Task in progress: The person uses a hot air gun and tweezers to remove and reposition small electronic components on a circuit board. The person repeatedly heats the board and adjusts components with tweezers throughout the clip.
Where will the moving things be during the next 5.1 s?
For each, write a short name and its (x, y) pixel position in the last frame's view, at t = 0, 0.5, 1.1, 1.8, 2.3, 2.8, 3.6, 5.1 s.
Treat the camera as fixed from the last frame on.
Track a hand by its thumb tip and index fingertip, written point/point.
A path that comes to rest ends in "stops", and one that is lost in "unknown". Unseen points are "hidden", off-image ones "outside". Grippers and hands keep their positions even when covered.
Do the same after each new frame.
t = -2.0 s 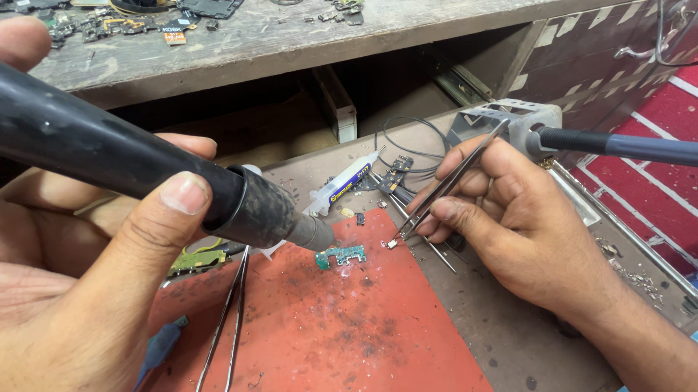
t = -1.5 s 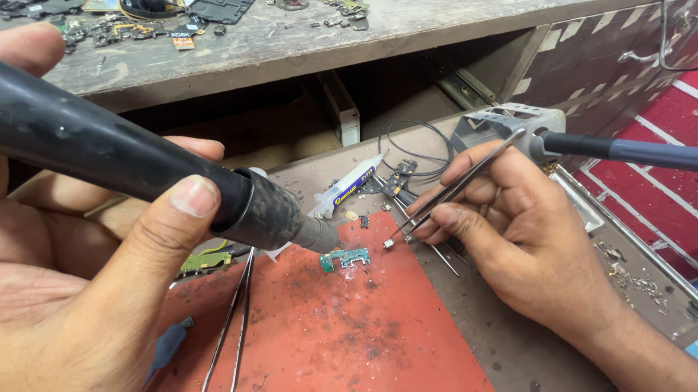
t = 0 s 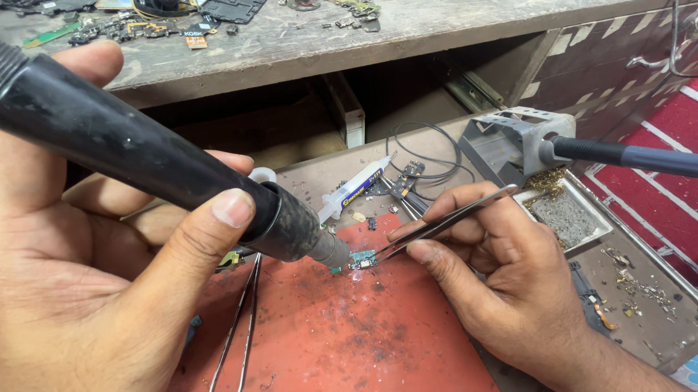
left hand: (238, 198)/(101, 58) (240, 199)/(103, 60) (235, 202)/(99, 56) (237, 203)/(100, 60) (247, 206)/(113, 67) stops

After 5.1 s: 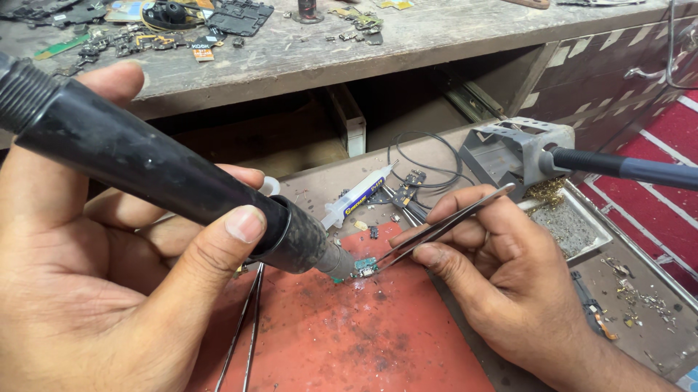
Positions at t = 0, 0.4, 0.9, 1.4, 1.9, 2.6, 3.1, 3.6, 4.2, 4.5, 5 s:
left hand: (249, 211)/(122, 78) (249, 213)/(124, 74) (248, 210)/(120, 75) (246, 209)/(116, 73) (247, 211)/(126, 75) (254, 213)/(133, 81) (254, 211)/(135, 77) (251, 212)/(133, 80) (252, 214)/(133, 80) (252, 213)/(132, 78) (259, 216)/(139, 79)
right hand: (430, 251)/(431, 218) (428, 253)/(427, 220) (429, 253)/(430, 220) (430, 253)/(436, 221) (427, 256)/(433, 227) (422, 256)/(428, 228) (420, 254)/(425, 226) (416, 253)/(421, 225) stops

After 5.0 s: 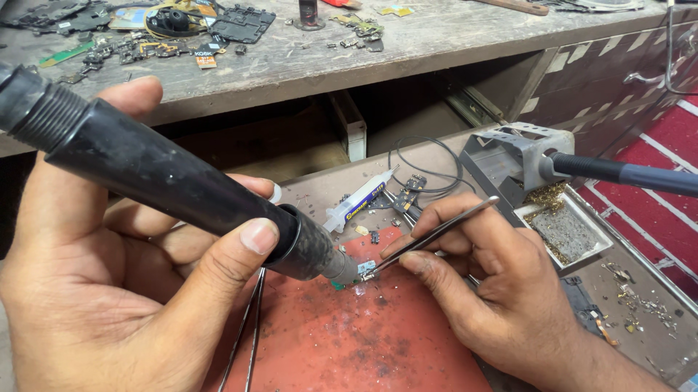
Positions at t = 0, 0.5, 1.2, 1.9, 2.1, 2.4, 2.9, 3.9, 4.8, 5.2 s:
metal tweezers: (433, 234) (435, 234) (435, 234) (436, 234) (436, 235) (436, 235) (438, 234) (450, 215) (443, 218) (444, 218)
left hand: (263, 222)/(147, 89) (260, 221)/(142, 85) (263, 220)/(152, 92) (264, 219)/(151, 92) (265, 220)/(153, 95) (264, 221)/(151, 91) (260, 225)/(151, 100) (258, 222)/(142, 99) (252, 226)/(144, 106) (248, 221)/(144, 107)
right hand: (415, 263)/(421, 233) (415, 258)/(421, 229) (415, 259)/(425, 230) (417, 259)/(427, 230) (416, 260)/(425, 231) (417, 260)/(423, 229) (416, 260)/(424, 230) (432, 239)/(426, 215) (423, 244)/(418, 218) (422, 242)/(417, 218)

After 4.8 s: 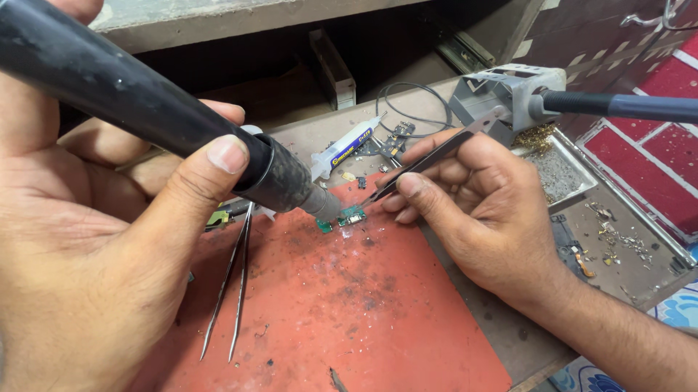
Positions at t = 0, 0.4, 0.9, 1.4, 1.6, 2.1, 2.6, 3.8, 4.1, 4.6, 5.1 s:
black hot air gun: (161, 114) (161, 113) (159, 110) (159, 110) (159, 110) (162, 108) (162, 105) (154, 100) stops
left hand: (230, 153)/(97, 13) (226, 147)/(98, 16) (234, 149)/(99, 7) (234, 150)/(94, 6) (234, 147)/(95, 4) (236, 147)/outside (236, 143)/outside (235, 134)/outside (235, 136)/outside (235, 137)/outside (233, 140)/outside

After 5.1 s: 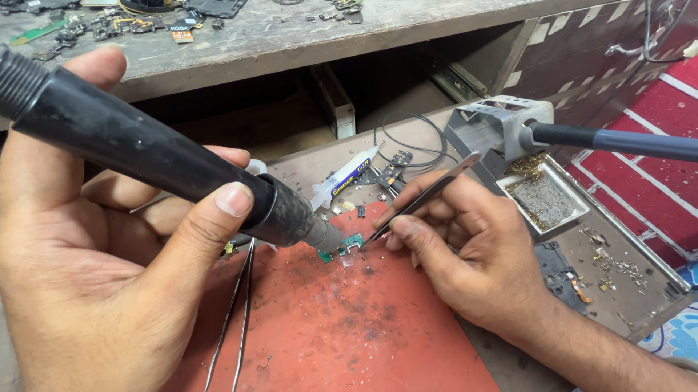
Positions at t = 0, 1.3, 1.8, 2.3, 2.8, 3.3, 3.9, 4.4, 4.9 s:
black hot air gun: (166, 159) (148, 152) (146, 152) (149, 155) (151, 155) (155, 156) stops
metal tweezers: (423, 197) (364, 160) (393, 147) (375, 155) (416, 145) (421, 177) (433, 186) (441, 170) (450, 179)
small silver charging port: (361, 246) (341, 210) hidden hidden hidden (380, 239) (382, 240) stops
left hand: (239, 190)/(108, 63) (224, 176)/(79, 48) (222, 177)/(79, 48) (223, 180)/(80, 52) (225, 179)/(83, 52) (229, 180)/(88, 50) stops
right hand: (404, 225)/(401, 203) (349, 186)/(363, 187) (376, 174)/(379, 167) (359, 180)/(363, 171) (397, 180)/(392, 169) (403, 203)/(402, 189) (417, 211)/(408, 192) (424, 198)/(413, 180) (436, 206)/(424, 186)

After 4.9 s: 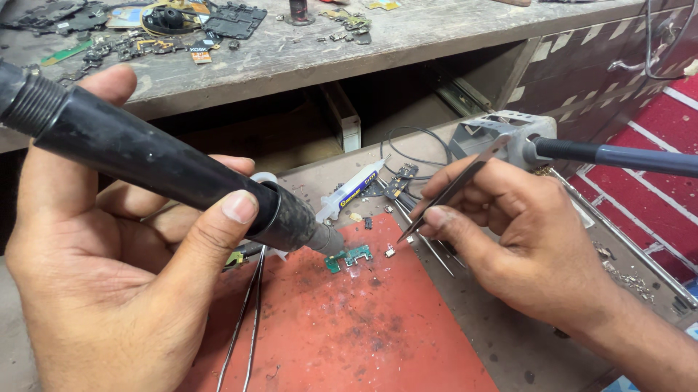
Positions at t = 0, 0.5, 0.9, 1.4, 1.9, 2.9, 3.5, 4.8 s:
metal tweezers: (452, 189) (440, 191) (440, 192) (437, 195) (459, 207) (454, 210) (435, 206) (424, 220)
small silver charging port: (389, 253) (391, 253) (389, 254) (387, 253) (387, 253) (386, 253) (367, 252) (359, 257)
left hand: (242, 197)/(117, 77) (240, 198)/(123, 79) (242, 196)/(125, 80) (241, 195)/(128, 82) (241, 199)/(126, 82) (241, 201)/(127, 85) (243, 201)/(125, 85) (249, 202)/(136, 85)
right hand: (438, 216)/(427, 197) (432, 219)/(413, 194) (431, 220)/(416, 200) (428, 223)/(414, 205) (441, 234)/(431, 208) (436, 234)/(427, 214) (419, 233)/(410, 214) (403, 241)/(397, 222)

